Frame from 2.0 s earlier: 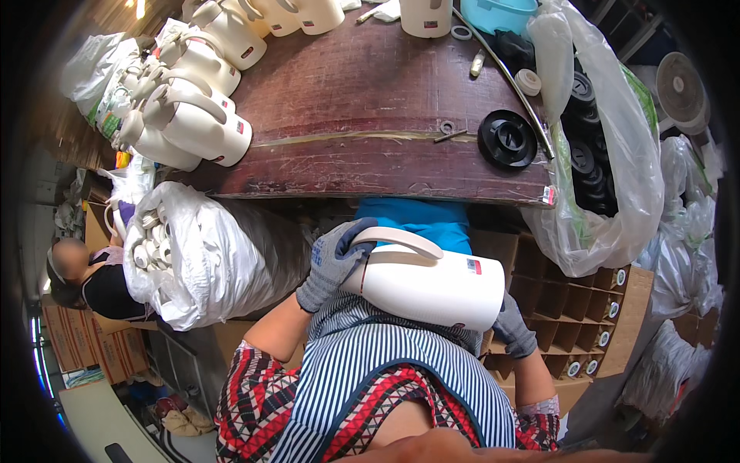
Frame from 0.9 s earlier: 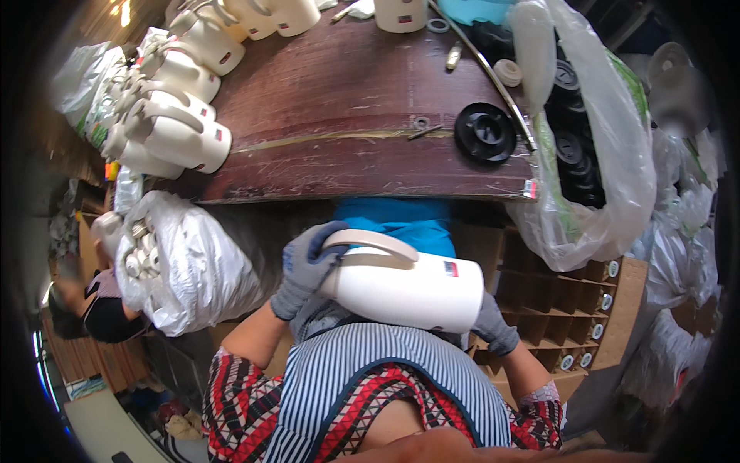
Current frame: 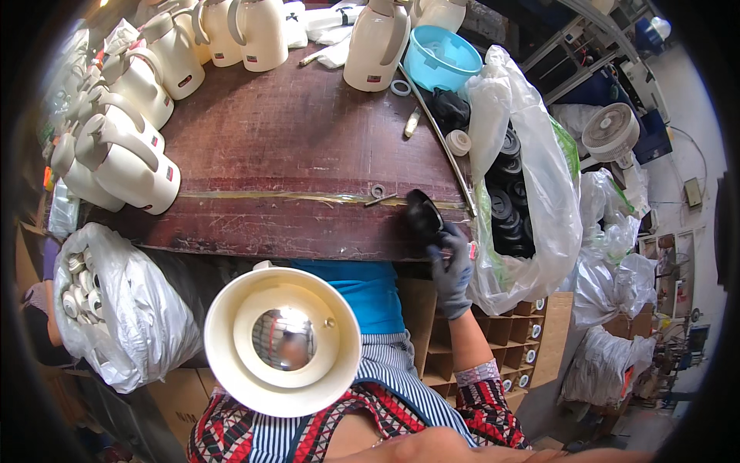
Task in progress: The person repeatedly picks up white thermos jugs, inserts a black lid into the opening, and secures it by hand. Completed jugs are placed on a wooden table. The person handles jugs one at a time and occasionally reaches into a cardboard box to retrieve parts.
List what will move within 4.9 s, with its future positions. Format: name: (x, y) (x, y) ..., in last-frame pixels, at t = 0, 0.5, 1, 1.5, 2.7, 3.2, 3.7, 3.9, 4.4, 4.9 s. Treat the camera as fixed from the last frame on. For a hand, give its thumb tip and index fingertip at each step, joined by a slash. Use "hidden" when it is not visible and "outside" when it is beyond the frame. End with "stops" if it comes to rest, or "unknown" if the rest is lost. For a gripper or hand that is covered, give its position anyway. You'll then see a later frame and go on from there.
white thermos jug: (283, 339) (322, 323) (331, 298) (324, 302) (302, 292) (312, 294) (356, 306) (341, 314) (364, 321) (368, 330)
black round lid: (423, 216) (430, 219) (442, 238) (369, 320) (428, 274) (436, 272) hidden hidden hidden (460, 315)
left hand: (293, 288)/(305, 284) (281, 277)/(291, 270) (259, 268)/(266, 258) (254, 260)/(260, 256) (234, 302)/(220, 285) (241, 305)/(221, 278) (316, 316)/(313, 303) (308, 303)/(302, 281) (323, 319)/(320, 301) (298, 308)/(290, 288)
right hand: (430, 247)/(444, 236) (403, 233)/(429, 197) (421, 235)/(439, 198) (356, 395)/(341, 320) (429, 271)/(406, 243) (427, 270)/(413, 229) (371, 260)/(384, 215) (379, 259)/(392, 215) (387, 268)/(398, 225) (465, 301)/(452, 268)

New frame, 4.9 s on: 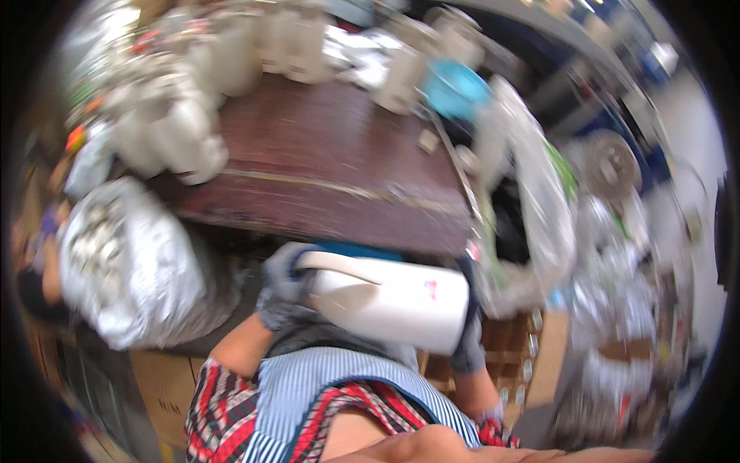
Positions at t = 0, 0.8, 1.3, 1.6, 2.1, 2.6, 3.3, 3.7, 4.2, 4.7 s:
white thermos jug: (387, 301) (383, 297) (361, 310) (365, 301) (327, 280) (333, 272) (314, 268) (292, 121) (227, 89) (221, 83)
white thermos jug: (305, 44) (305, 44) (305, 44) (305, 44) (305, 44) (305, 44) (305, 44) (305, 44) (305, 44) (323, 43)
black round lid: (467, 303) (452, 305) (422, 318) (426, 310) (365, 271) (388, 258) (394, 282) hidden hidden hidden
small metal T-shaped key: (404, 197) (404, 197) (404, 197) (404, 197) (405, 217) (405, 246) hidden hidden hidden hidden
left hand: (328, 272)/(322, 256) (309, 271)/(309, 258) (310, 277)/(306, 255) (316, 268)/(311, 250) (289, 251)/(295, 249) (281, 247)/(283, 251) (273, 266)/(272, 247) (301, 71)/(314, 65) (233, 76)/(237, 67) (311, 38)/(312, 10)
right hand: (473, 282)/(462, 258) (456, 290)/(453, 259) (418, 349)/(409, 295) (439, 301)/(437, 258) (396, 230)/(403, 198) (405, 255)/(402, 235) (395, 290)/(389, 274) (423, 219)/(424, 216) (453, 209)/(455, 202) (448, 214)/(460, 201)

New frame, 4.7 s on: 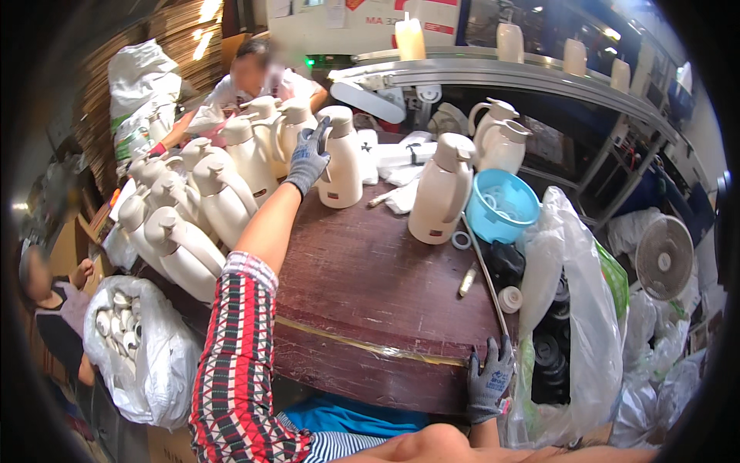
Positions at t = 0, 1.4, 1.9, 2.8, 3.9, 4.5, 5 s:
white thermos jug: (340, 162) (338, 386) outside (374, 425) outside outside outside
left hand: (327, 155)/(325, 121) (300, 346)/(305, 334) outside (330, 379)/(328, 351) (375, 438)/(376, 414) (378, 439)/(377, 417) (369, 452)/(375, 433)
right hand: (476, 358)/(491, 343) outside outside outside (441, 462)/(442, 446) outside/(432, 459) outside

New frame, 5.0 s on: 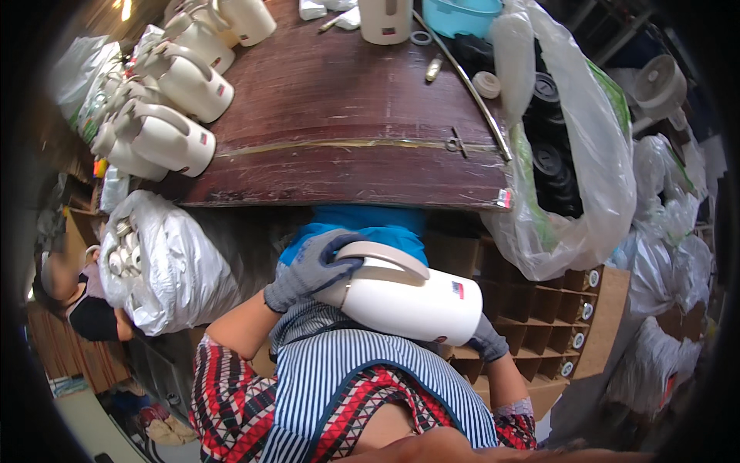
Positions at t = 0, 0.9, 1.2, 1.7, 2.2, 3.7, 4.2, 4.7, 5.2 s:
white thermos jug: (405, 299) (261, 270) (266, 278) (262, 280) (229, 307) (229, 307) (272, 276) (229, 254) (173, 274)
black round lid: hidden (544, 159) (537, 159) (425, 199) (344, 210) (343, 202) (402, 164) (330, 215) (306, 257)
silver glass thermos liner: hidden (245, 269) (257, 289) (252, 278) (231, 321) (231, 321) (274, 270) (249, 238) hidden
left hand: (359, 262)/(364, 239) (294, 234)/(306, 231) (298, 240)/(309, 238) (305, 226)/(319, 222) (307, 210)/(326, 207) (305, 213)/(323, 213) (278, 230)/(289, 235) (270, 227)/(269, 223) (262, 216)/(264, 216)
right hand: (438, 334)/(438, 296) (540, 168)/(546, 165) (535, 161)/(551, 182) (456, 226)/(445, 214) (371, 248)/(357, 221) (359, 204)/(373, 174) (380, 188)/(388, 145) (316, 271)/(335, 155) (330, 344)/(286, 246)

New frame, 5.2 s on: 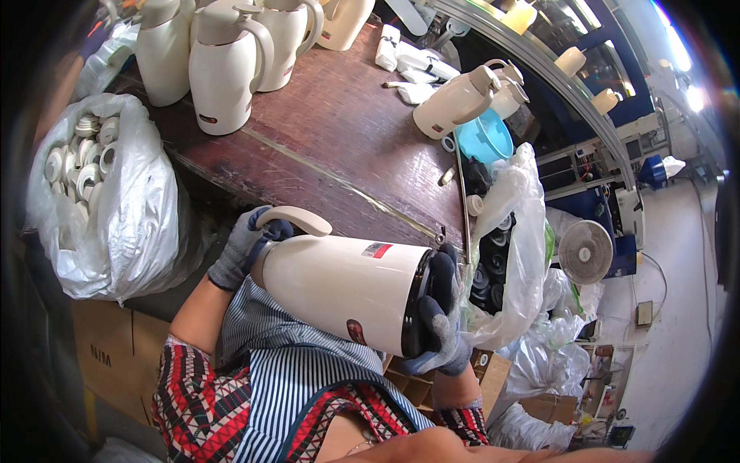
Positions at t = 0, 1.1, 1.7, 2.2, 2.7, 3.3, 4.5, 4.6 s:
white thermos jug: (341, 289) (421, 275) (449, 294) (452, 312) (419, 315) (430, 304) (429, 299) (427, 299)
black round lid: (423, 303) (436, 294) (433, 308) (430, 331) (411, 341) (411, 343) (404, 318) (403, 318)
left hand: (281, 226)/(281, 226) (302, 263)/(289, 253) (317, 279)/(307, 276) (313, 271)/(304, 265) (324, 280)/(320, 277) (322, 274)/(320, 264) (372, 272)/(375, 281) (372, 272)/(375, 281)
right hand: (398, 371)/(421, 292) (421, 293)/(426, 255) (438, 294)/(420, 270) (443, 325)/(429, 292) (411, 322)/(397, 307) (434, 320)/(411, 302) (432, 248)/(442, 243) (431, 246)/(441, 241)

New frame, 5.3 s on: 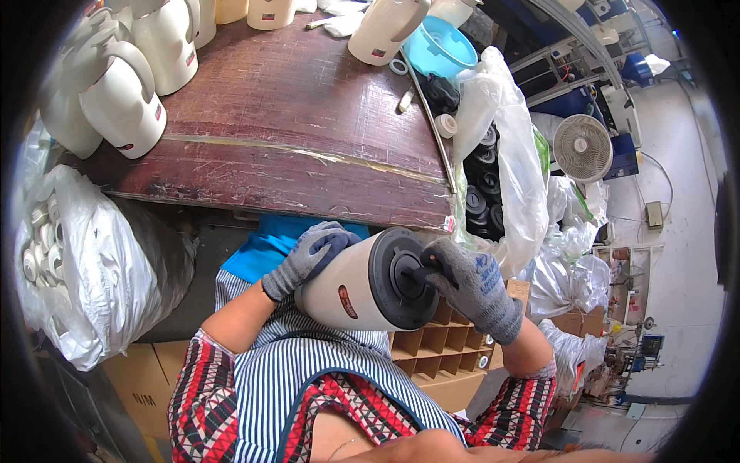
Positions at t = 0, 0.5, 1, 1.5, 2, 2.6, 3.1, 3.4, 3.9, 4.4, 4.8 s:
white thermos jug: (353, 285) (352, 293) (352, 291) (350, 293) (347, 292) (350, 290) (350, 292) (356, 291) (340, 295) (365, 309) (348, 313)
black round lid: (404, 278) (405, 290) (400, 293) (404, 293) (402, 293) (404, 290) (404, 294) (407, 290) (382, 291) (427, 316) (405, 324)
small metal T-shaped key: (416, 273) (413, 277) (418, 275) (422, 273) (425, 272) (428, 271) (413, 227) (405, 206) (394, 178) stops
left hand: (347, 251)/(355, 240) (382, 328)/(408, 264) (374, 327)/(401, 268) (380, 329)/(403, 269) (377, 327)/(403, 270) (379, 326)/(409, 268) (376, 329)/(405, 274) (372, 330)/(400, 271) (332, 249)/(342, 217) (314, 308)/(311, 286) (289, 263)/(284, 263)
right hand: (424, 276)/(424, 256) (428, 292)/(413, 272) (435, 295)/(419, 296) (420, 275)/(425, 272) (437, 288)/(419, 291) (427, 270)/(435, 261) (429, 293)/(413, 283) (435, 182)/(431, 169) (398, 357)/(369, 307) (436, 305)/(429, 282) (414, 360)/(399, 306)

